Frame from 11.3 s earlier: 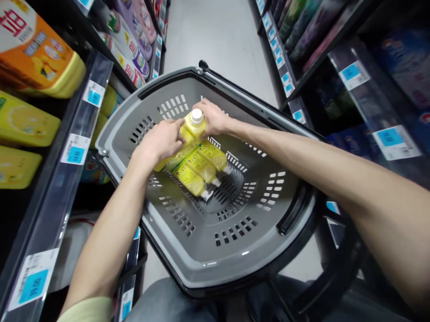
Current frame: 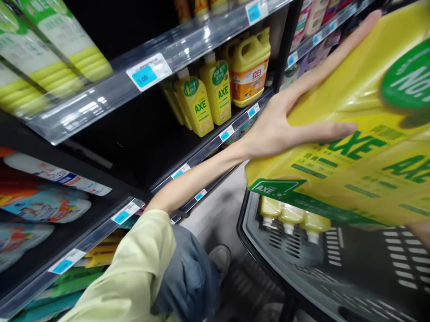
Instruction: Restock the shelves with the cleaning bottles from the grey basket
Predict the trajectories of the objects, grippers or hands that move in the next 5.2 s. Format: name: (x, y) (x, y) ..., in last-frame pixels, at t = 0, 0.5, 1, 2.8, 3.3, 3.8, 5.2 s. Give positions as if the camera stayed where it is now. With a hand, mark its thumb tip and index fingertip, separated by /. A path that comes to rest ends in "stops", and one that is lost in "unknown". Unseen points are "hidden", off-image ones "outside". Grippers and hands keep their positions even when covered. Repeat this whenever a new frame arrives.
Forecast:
yellow AXE detergent three-pack: (349, 139) (227, 174) (159, 160) (150, 122) (155, 129) (164, 129) (157, 127)
left hand: (288, 159)/(249, 157) (197, 168)/(190, 146) (153, 173)/(158, 167) unknown

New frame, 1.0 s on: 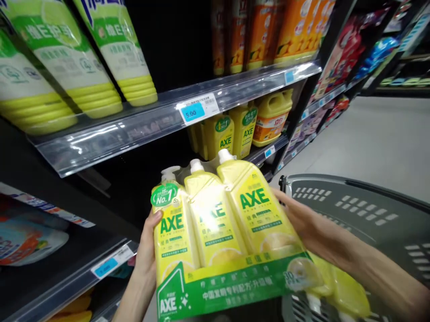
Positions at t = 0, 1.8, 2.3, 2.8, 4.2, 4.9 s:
yellow AXE detergent three-pack: (225, 237) (183, 154) (184, 162) (201, 167) (182, 157) (174, 153)
right hand: (291, 226)/(257, 190) (193, 178)/(198, 154) (192, 179)/(196, 157) (204, 183)/(208, 161) (240, 236)/(231, 226) (238, 252)/(226, 238)

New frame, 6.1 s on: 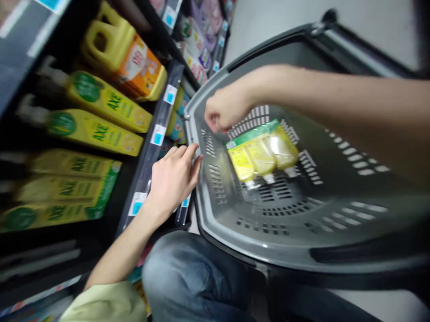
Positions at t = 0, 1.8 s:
yellow AXE detergent three-pack: (262, 152) (257, 120)
left hand: (201, 158)/(198, 150) (268, 137)/(274, 130)
right hand: (221, 128)/(227, 130) (301, 119)/(294, 112)

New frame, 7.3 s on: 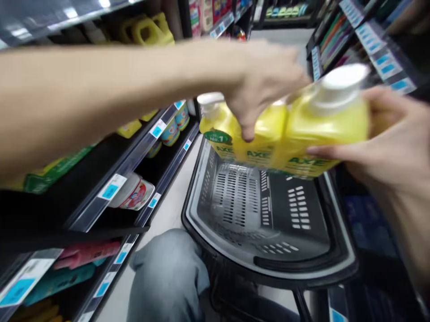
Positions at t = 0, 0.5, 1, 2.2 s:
yellow AXE detergent three-pack: (282, 130) (186, 117) (203, 112) (232, 130)
right hand: (300, 144)/(324, 111) (230, 131)/(249, 91) (242, 128)/(255, 96) (285, 118)/(273, 114)

